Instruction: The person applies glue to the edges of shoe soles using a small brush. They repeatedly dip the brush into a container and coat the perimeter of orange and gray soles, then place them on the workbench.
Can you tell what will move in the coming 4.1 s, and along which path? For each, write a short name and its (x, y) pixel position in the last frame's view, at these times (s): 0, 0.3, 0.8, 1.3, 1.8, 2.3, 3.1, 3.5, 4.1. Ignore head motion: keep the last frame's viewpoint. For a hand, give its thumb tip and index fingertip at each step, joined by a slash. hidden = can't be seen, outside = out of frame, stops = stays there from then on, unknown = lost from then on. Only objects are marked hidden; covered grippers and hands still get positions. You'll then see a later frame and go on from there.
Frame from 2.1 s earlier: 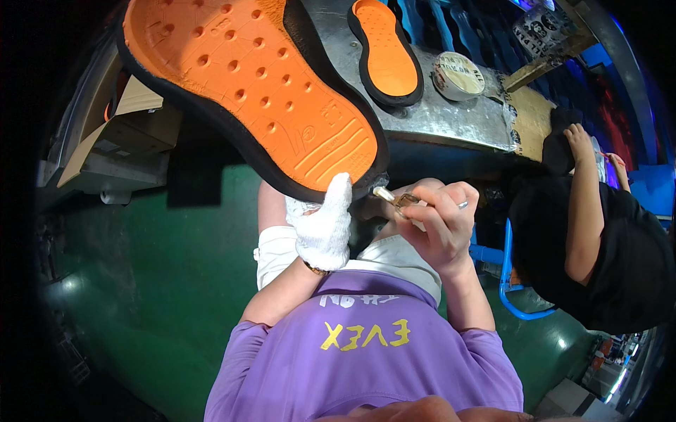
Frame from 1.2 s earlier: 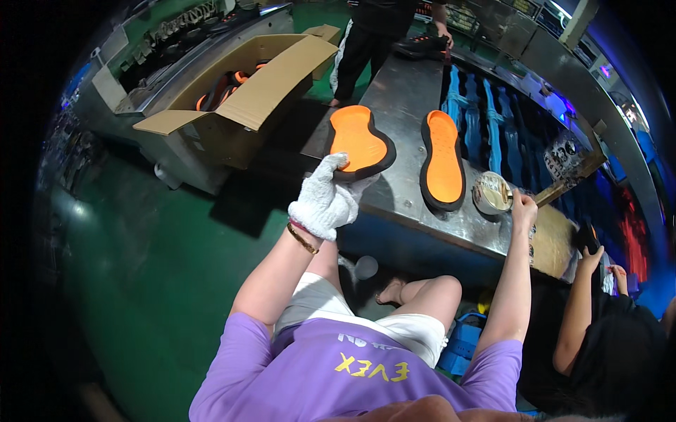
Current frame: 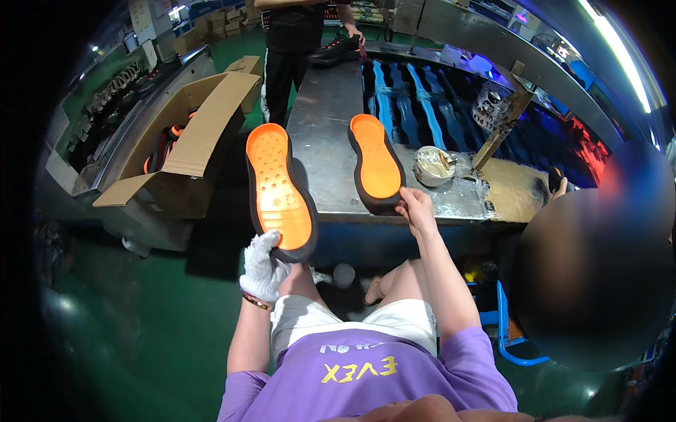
orange and black shoe sole: (279, 192) (291, 205) (462, 251) (496, 189) stops
orange and black shoe sole: (375, 164) (390, 195) (502, 229) (521, 202) stops
left hand: (276, 234)/(282, 219) (297, 271)/(297, 251) (431, 282)/(437, 271) (488, 211)/(478, 212) (357, 300)/(356, 296) (361, 308)/(362, 306) (353, 306)/(349, 303) (352, 314)/(347, 311) (348, 319)/(344, 317)
right hand: (401, 187)/(397, 189) (421, 251)/(420, 239) (503, 272)/(500, 266) (489, 260)/(482, 259) (387, 289)/(383, 289) (356, 315)/(357, 305) (359, 299)/(356, 298) (383, 268)/(384, 263) (391, 267)/(401, 260)

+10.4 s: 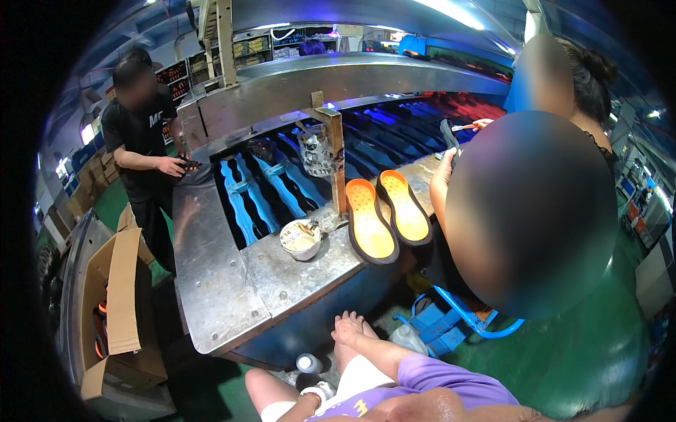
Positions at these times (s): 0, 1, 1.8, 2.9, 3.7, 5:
left hand: (334, 392)/(329, 392) (333, 395)/(330, 392) (331, 385)/(326, 384) (333, 387)/(327, 386) (334, 384)/(329, 383) (321, 370)/(324, 363)

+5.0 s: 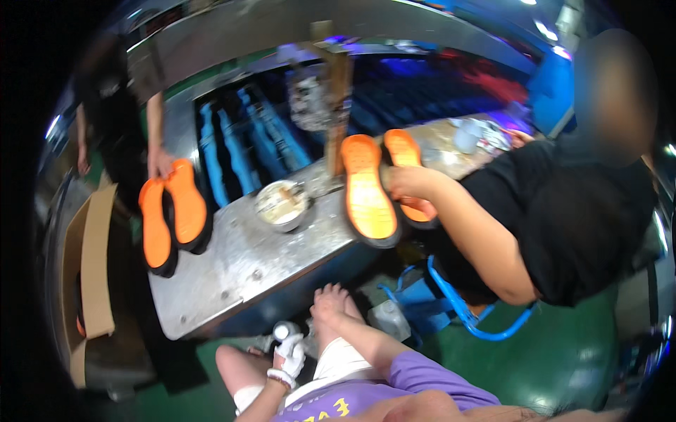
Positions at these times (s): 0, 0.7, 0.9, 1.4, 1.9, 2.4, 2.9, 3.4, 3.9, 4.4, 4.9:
small glue brush: (293, 194) (293, 194) (293, 194) (303, 191) (293, 198) (292, 201) (288, 203) (292, 199) (297, 194) (279, 320) (270, 329)
orange and black shoe sole: (188, 205) (206, 219) (212, 244) (223, 272) (225, 270) (225, 270) (221, 270) (223, 260) (225, 272) (145, 290) (153, 300)
left hand: (300, 347)/(303, 339) (219, 279)/(213, 273) (222, 309)/(216, 305) (247, 349)/(237, 346) (249, 348)/(239, 345) (249, 348)/(240, 344) (239, 348)/(226, 337) (194, 293)/(211, 278) (226, 315)/(225, 300) (216, 332)/(198, 323) (224, 339)/(210, 333)
right hand: (315, 306)/(323, 292) (317, 304)/(318, 297) (317, 259)/(317, 254) (306, 179)/(315, 179) (293, 193)/(300, 192) (288, 200)/(297, 198) (288, 203)/(296, 198) (286, 207)/(292, 202) (302, 202)/(306, 199) (285, 322)/(291, 319) (276, 334)/(279, 332)

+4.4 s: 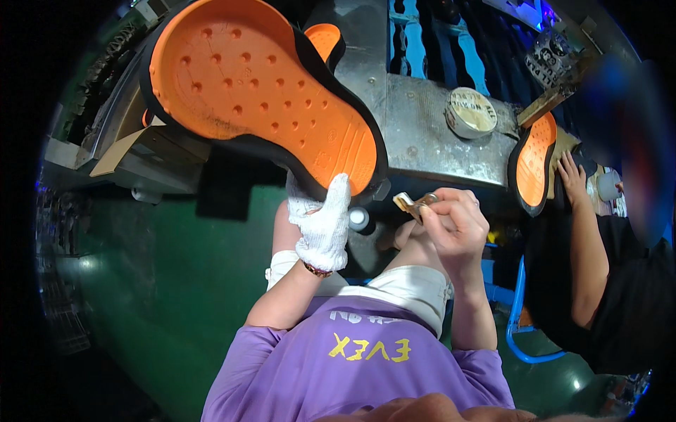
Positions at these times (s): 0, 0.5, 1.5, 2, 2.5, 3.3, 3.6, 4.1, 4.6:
small glue brush: (414, 205) (394, 208) (407, 197) (399, 202) (394, 221) (408, 213) (411, 213) (398, 227) (404, 227)
orange and black shoe sole: (264, 100) (267, 115) (276, 121) (279, 120) (284, 122) (280, 125) (282, 124) (282, 122) (279, 128)
left hand: (342, 177)/(322, 158) (348, 189)/(331, 174) (349, 193)/(352, 178) (350, 197)/(352, 181) (351, 193)/(355, 181) (354, 198)/(370, 189) (355, 201)/(370, 194) (357, 202)/(366, 190) (358, 204)/(365, 190)
right hand: (423, 210)/(432, 211) (402, 215)/(410, 216) (416, 202)/(423, 205) (404, 214)/(410, 214) (399, 238)/(407, 235) (411, 225)/(420, 221) (415, 226)/(425, 223) (403, 244)/(409, 242) (408, 242)/(415, 239)

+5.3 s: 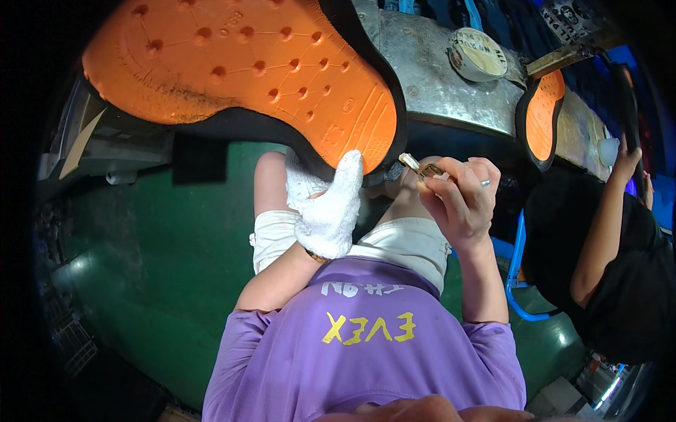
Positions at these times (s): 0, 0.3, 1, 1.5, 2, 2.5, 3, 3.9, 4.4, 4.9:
small glue brush: (420, 168) (414, 176) (407, 191) (407, 188) (419, 177) (419, 175) (410, 189) (418, 196) (514, 81) (473, 55)
orange and black shoe sole: (256, 65) (250, 69) (245, 72) (238, 82) (228, 90) (234, 92) (223, 94) (298, 37) (401, 42) (401, 42)
orange and black shoe sole: hidden hidden hidden hidden outside outside outside outside outside (287, 42)
left hand: (355, 151)/(368, 139) (356, 156)/(365, 144) (354, 154)/(365, 140) (351, 160)/(365, 149) (347, 159)/(367, 146) (348, 163)/(363, 147) (346, 159)/(369, 152) (355, 112)/(329, 85) (323, 49)/(319, 29) (267, 113)/(260, 99)
right hand: (419, 187)/(430, 184) (414, 193)/(423, 189) (408, 205)/(415, 206) (410, 209)/(416, 205) (417, 196)/(426, 193) (416, 196)/(424, 193) (413, 207)/(423, 205) (420, 211)/(432, 209) (521, 92)/(526, 94) (473, 56)/(483, 61)

